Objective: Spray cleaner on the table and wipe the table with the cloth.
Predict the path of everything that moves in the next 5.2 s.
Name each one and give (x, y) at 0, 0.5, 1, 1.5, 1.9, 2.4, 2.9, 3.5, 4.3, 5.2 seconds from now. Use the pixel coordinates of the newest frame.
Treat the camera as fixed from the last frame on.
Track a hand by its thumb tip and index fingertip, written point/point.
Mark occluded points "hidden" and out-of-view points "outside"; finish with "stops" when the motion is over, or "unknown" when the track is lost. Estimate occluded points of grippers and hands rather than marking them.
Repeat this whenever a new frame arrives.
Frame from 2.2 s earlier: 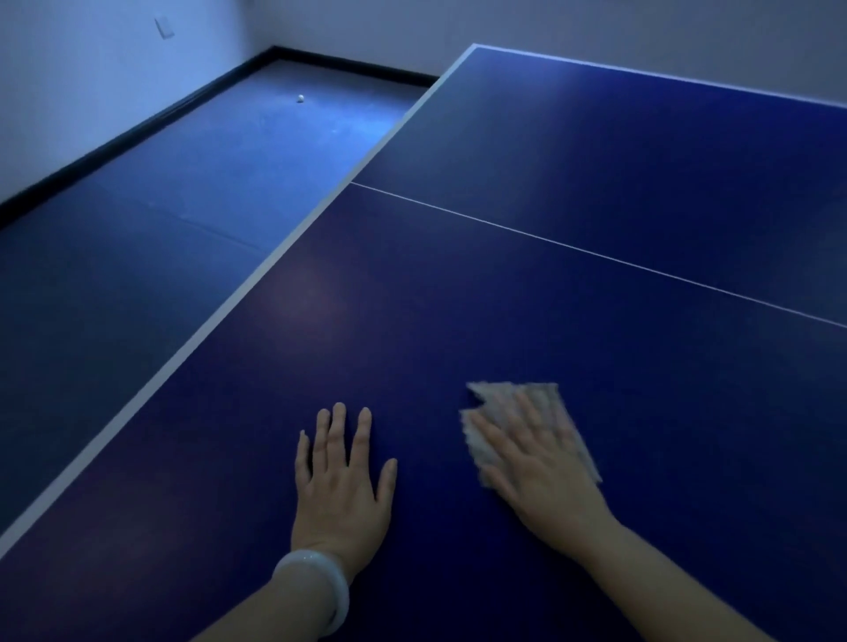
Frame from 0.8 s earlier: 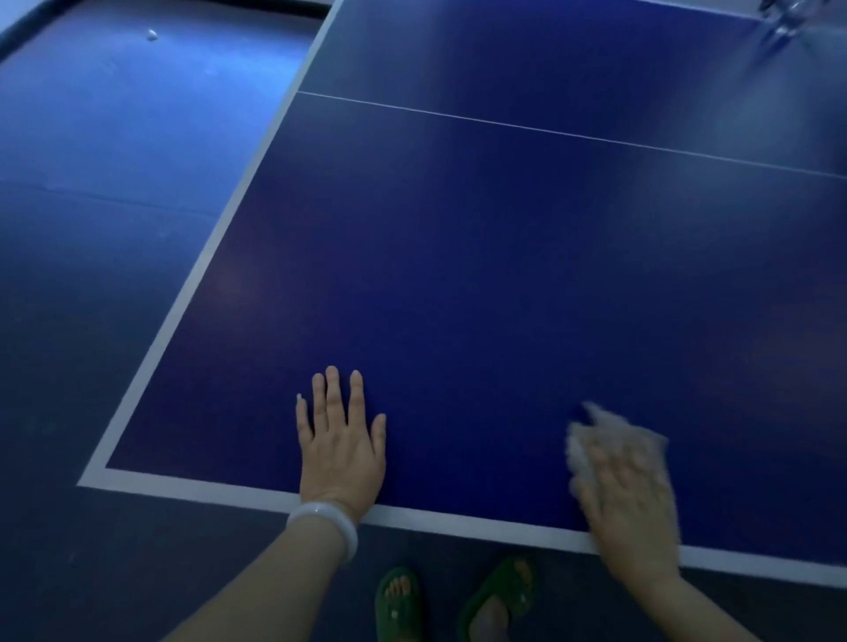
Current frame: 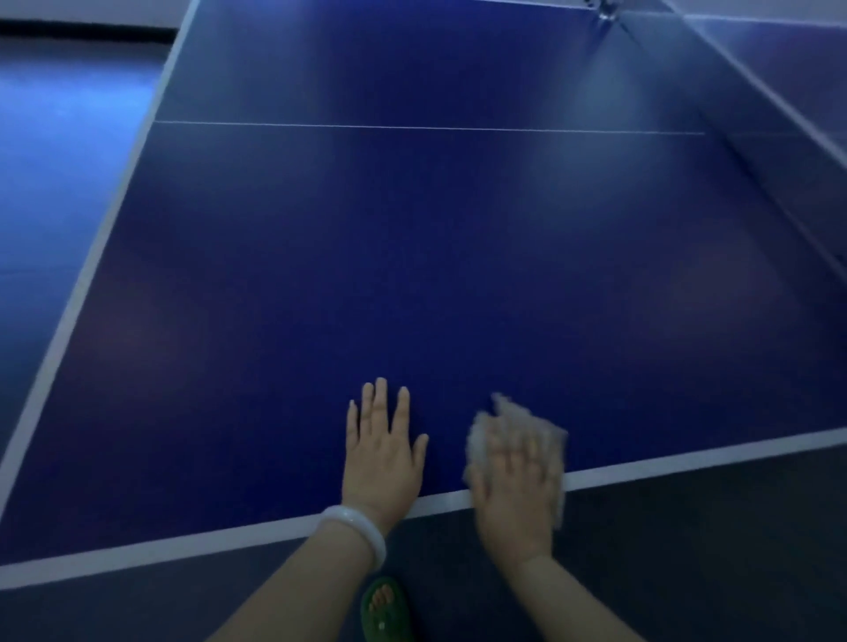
gray cleaning cloth: (516, 450) (598, 464) (732, 581) outside outside outside outside outside outside outside
left hand: (424, 430)/(399, 384) (441, 435)/(411, 384) (584, 509)/(565, 466) outside outside outside outside outside outside outside
right hand: (479, 465)/(496, 416) (576, 454)/(581, 419) (689, 562)/(690, 535) outside outside outside outside outside outside outside

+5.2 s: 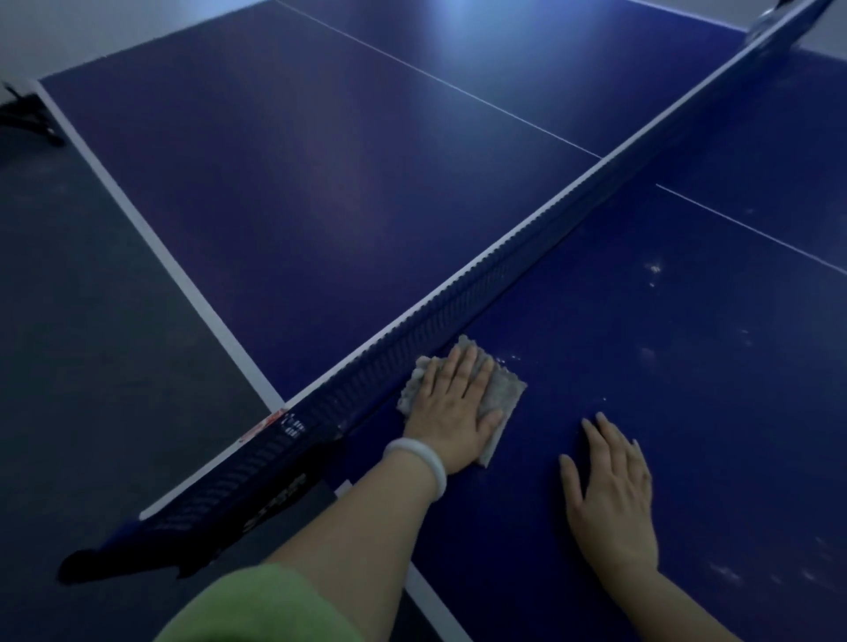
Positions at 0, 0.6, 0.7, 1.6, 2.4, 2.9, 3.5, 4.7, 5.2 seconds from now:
gray cleaning cloth: (463, 393) (495, 551) (468, 520) (563, 585) (557, 432) (557, 386) (549, 435) (567, 405) (530, 316)
left hand: (495, 407)/(482, 354) (540, 574)/(524, 502) (504, 536)/(493, 469) (618, 634)/(605, 546) (590, 456)/(593, 402) (588, 401)/(588, 356) (578, 465)/(586, 405) (486, 402)/(487, 363) (485, 402)/(482, 363)
right hand: (565, 456)/(590, 419) (636, 460)/(663, 434) (650, 465)/(682, 442) (642, 464)/(683, 439) (676, 430)/(718, 420) (678, 427)/(718, 417) (680, 430)/(718, 420) (526, 420)/(533, 380) (503, 334)/(489, 307)

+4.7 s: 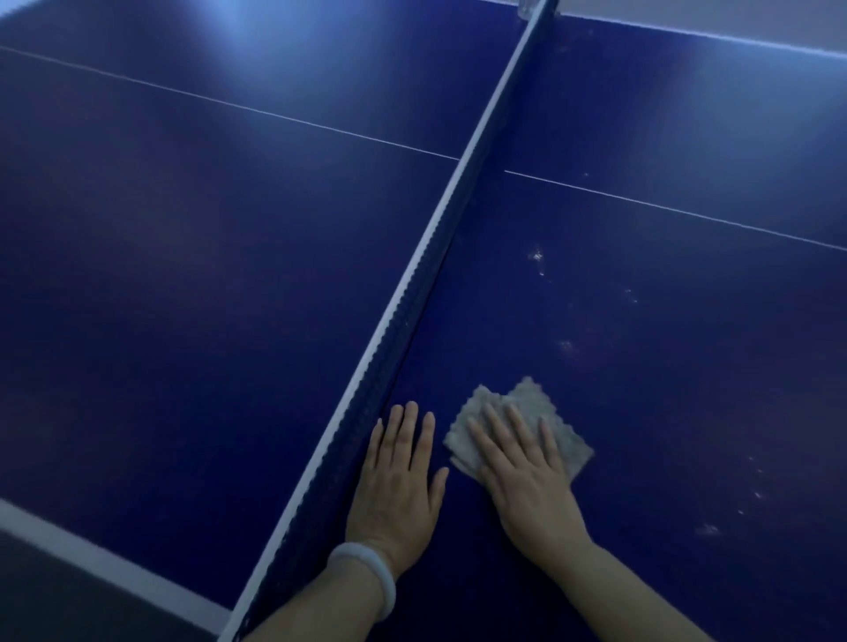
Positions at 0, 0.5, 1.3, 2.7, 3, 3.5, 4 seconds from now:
gray cleaning cloth: (519, 436) (447, 356) (531, 419) (654, 259) (545, 258) (530, 190) (539, 211)
left hand: (440, 469)/(423, 421) (440, 468)/(418, 423) (435, 472)/(415, 427) (488, 333)/(453, 323) (484, 332)/(450, 326) (484, 348)/(451, 326) (486, 345)/(453, 324)
right hand: (487, 470)/(477, 422) (427, 385)/(401, 360) (504, 448)/(492, 401) (623, 259)/(633, 229) (521, 279)/(505, 254) (496, 199)/(491, 177) (514, 230)/(495, 209)

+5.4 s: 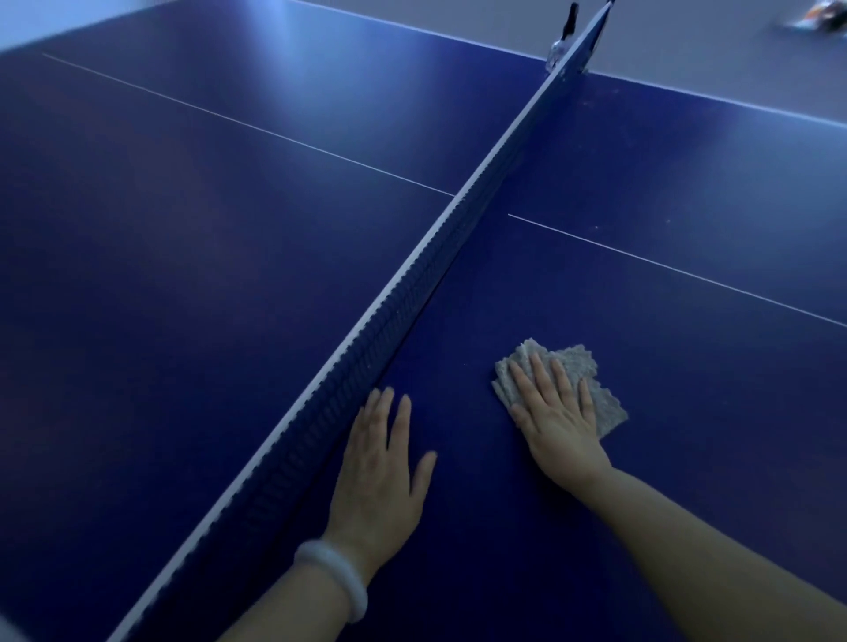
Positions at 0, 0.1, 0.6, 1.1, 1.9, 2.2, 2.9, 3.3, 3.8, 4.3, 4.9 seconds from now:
gray cleaning cloth: (557, 390) (565, 384) (542, 339) (550, 420) (490, 512) (603, 558) (682, 638) outside outside outside outside
left hand: (432, 450)/(404, 392) (411, 489)/(386, 429) (398, 490)/(376, 428) (394, 494)/(374, 429) (383, 493)/(373, 431) (383, 494)/(370, 432) (561, 633)/(533, 532) (560, 627)/(533, 533) (549, 612)/(534, 533) (549, 619)/(533, 533) (546, 621)/(526, 533)
right hand: (517, 401)/(517, 358) (523, 390)/(526, 348) (507, 346)/(500, 311) (514, 435)/(506, 389) (445, 546)/(432, 484) (548, 546)/(567, 484) outside/(633, 580) outside/(654, 592) outside outside outside

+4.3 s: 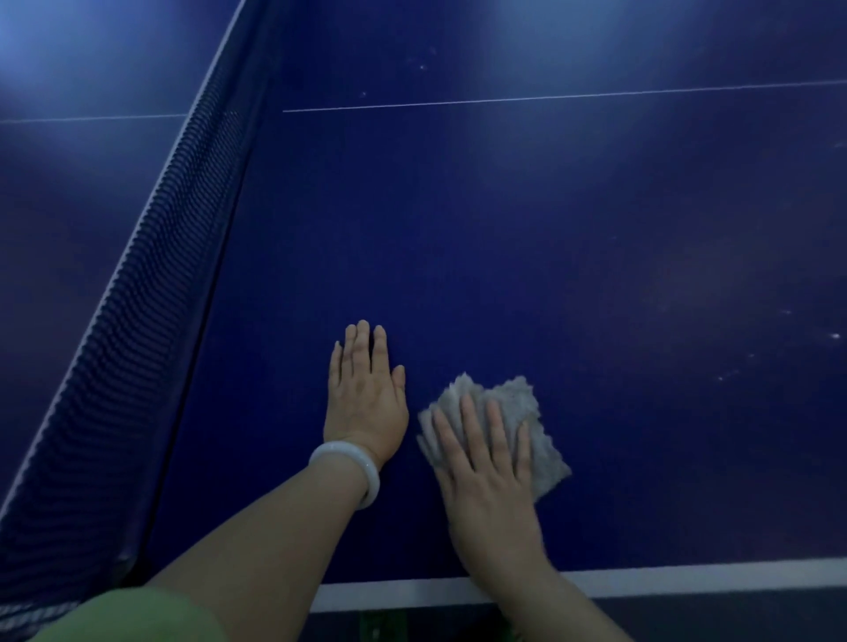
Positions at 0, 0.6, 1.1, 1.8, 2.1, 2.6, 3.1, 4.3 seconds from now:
gray cleaning cloth: (491, 438) (544, 513) (564, 498) (824, 500) (698, 451) (692, 372) (653, 334) (807, 418)
left hand: (394, 365)/(371, 325) (394, 368)/(368, 328) (398, 367)/(371, 327) (577, 392)/(533, 342) (575, 390)/(535, 341) (590, 388)/(539, 337) (584, 386)/(535, 345) (649, 387)/(622, 339)
right hand: (446, 473)/(443, 412) (511, 564)/(492, 487) (521, 536)/(509, 470) (768, 521)/(774, 450) (659, 491)/(640, 435) (657, 402)/(644, 354) (619, 356)/(605, 313) (754, 423)/(761, 374)

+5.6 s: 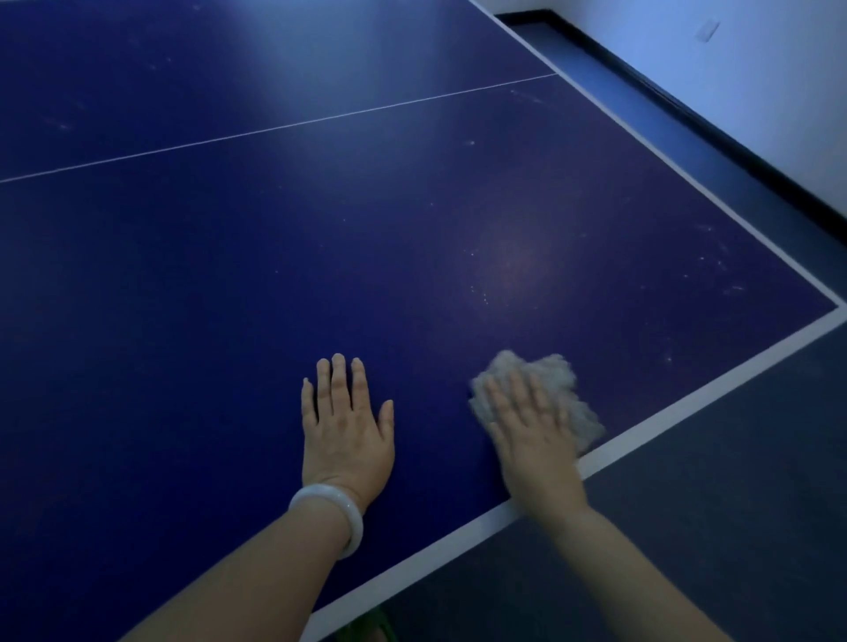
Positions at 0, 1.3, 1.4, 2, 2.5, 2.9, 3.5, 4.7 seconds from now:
gray cleaning cloth: (533, 405) (558, 307) (568, 320) (524, 306) (541, 361) (616, 360) (683, 313) (715, 275)
left hand: (385, 397)/(349, 357) (432, 344)/(403, 311) (432, 345)/(403, 311) (431, 345)/(401, 310) (431, 346)/(401, 314) (487, 333)/(468, 300) (537, 321)/(496, 297) (598, 293)/(566, 262)
right hand: (501, 420)/(496, 371) (533, 323)/(526, 282) (540, 327)/(540, 286) (494, 323)/(490, 281) (520, 397)/(498, 355) (591, 384)/(573, 348) (655, 330)/(647, 283) (681, 285)/(683, 249)

